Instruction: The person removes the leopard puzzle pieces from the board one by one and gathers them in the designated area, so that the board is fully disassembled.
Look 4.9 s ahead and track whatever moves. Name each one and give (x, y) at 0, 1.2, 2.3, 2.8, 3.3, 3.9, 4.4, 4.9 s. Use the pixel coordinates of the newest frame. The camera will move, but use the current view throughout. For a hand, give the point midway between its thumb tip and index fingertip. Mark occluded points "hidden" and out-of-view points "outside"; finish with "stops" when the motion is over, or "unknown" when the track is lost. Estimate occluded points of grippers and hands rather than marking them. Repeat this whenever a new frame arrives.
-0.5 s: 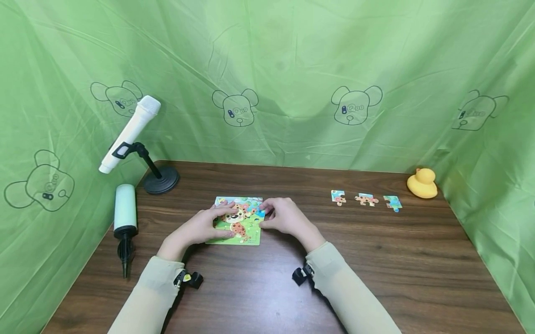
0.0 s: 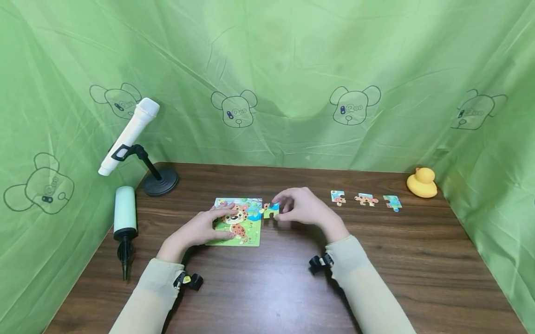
blue and green puzzle piece: (271, 211) (397, 222) (401, 226) stops
right hand: (273, 212) (405, 224) (410, 227) (360, 204) (276, 205) (239, 220) stops

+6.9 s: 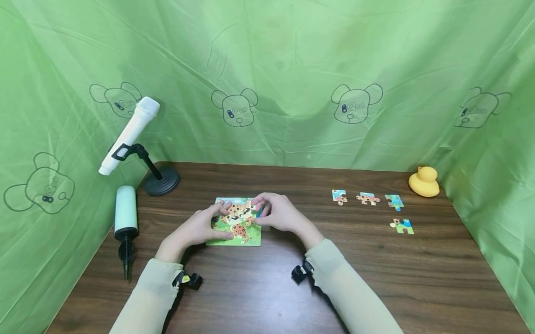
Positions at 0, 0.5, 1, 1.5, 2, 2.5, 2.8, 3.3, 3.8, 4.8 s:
leopard face puzzle piece: (247, 212) (279, 208) (331, 210) (365, 210) (375, 214) (374, 220) stops
right hand: (251, 215) (283, 210) (337, 213) (372, 213) (382, 217) (380, 222) (380, 224) (380, 224) (370, 217) (263, 220)

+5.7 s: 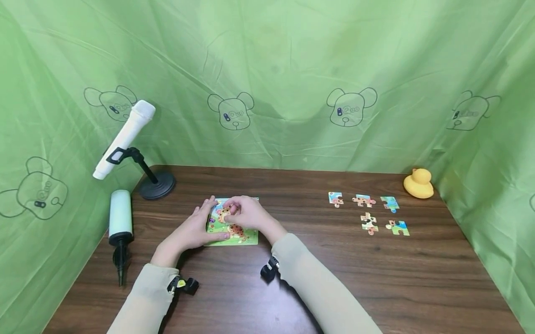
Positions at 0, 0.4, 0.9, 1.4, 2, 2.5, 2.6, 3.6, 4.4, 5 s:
green and orange side puzzle piece: (219, 218) (219, 218) (220, 219) (221, 218) (221, 217) (227, 215) (232, 214) (292, 214) (345, 213) (342, 218)
right hand: (222, 216) (223, 219) (222, 222) (220, 221) (221, 219) (229, 215) (232, 215) (296, 214) (350, 214) (346, 219)

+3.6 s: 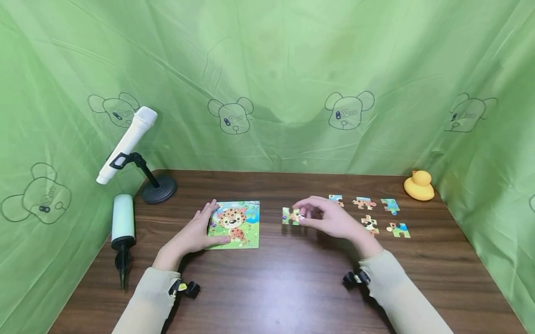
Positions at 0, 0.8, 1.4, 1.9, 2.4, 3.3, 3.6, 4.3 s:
green and orange side puzzle piece: (292, 216) (344, 215) (342, 220) (341, 223) (341, 224) (341, 224) (341, 224) hidden
right hand: (296, 217) (350, 216) (346, 221) (346, 223) (345, 227) (345, 227) (345, 226) (301, 217)

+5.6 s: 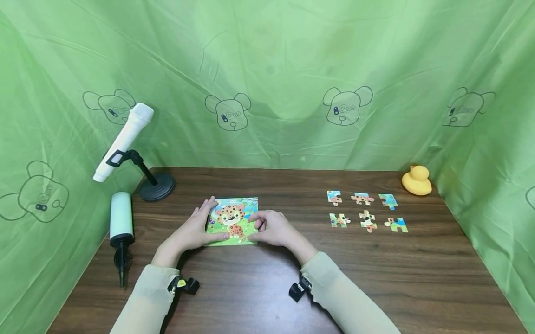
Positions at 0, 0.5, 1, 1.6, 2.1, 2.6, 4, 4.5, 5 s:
green corner puzzle piece: (248, 233) (249, 232) (249, 231) (249, 231) (249, 227) (267, 220) (407, 251) stops
right hand: (247, 233) (245, 234) (244, 233) (243, 232) (246, 229) (267, 222) (409, 253) (411, 255) (406, 243)

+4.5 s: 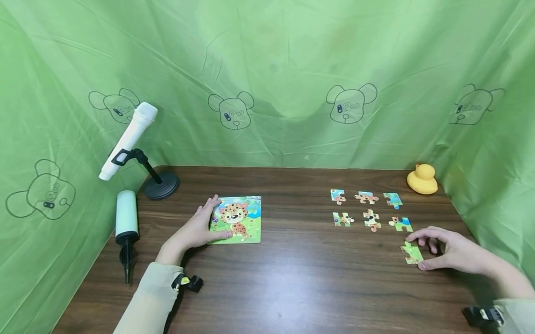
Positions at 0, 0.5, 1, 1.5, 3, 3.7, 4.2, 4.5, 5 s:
right hand: (416, 256) (411, 243) (338, 206) (275, 209) (236, 236) (236, 235) (235, 236) (237, 234) (243, 228)

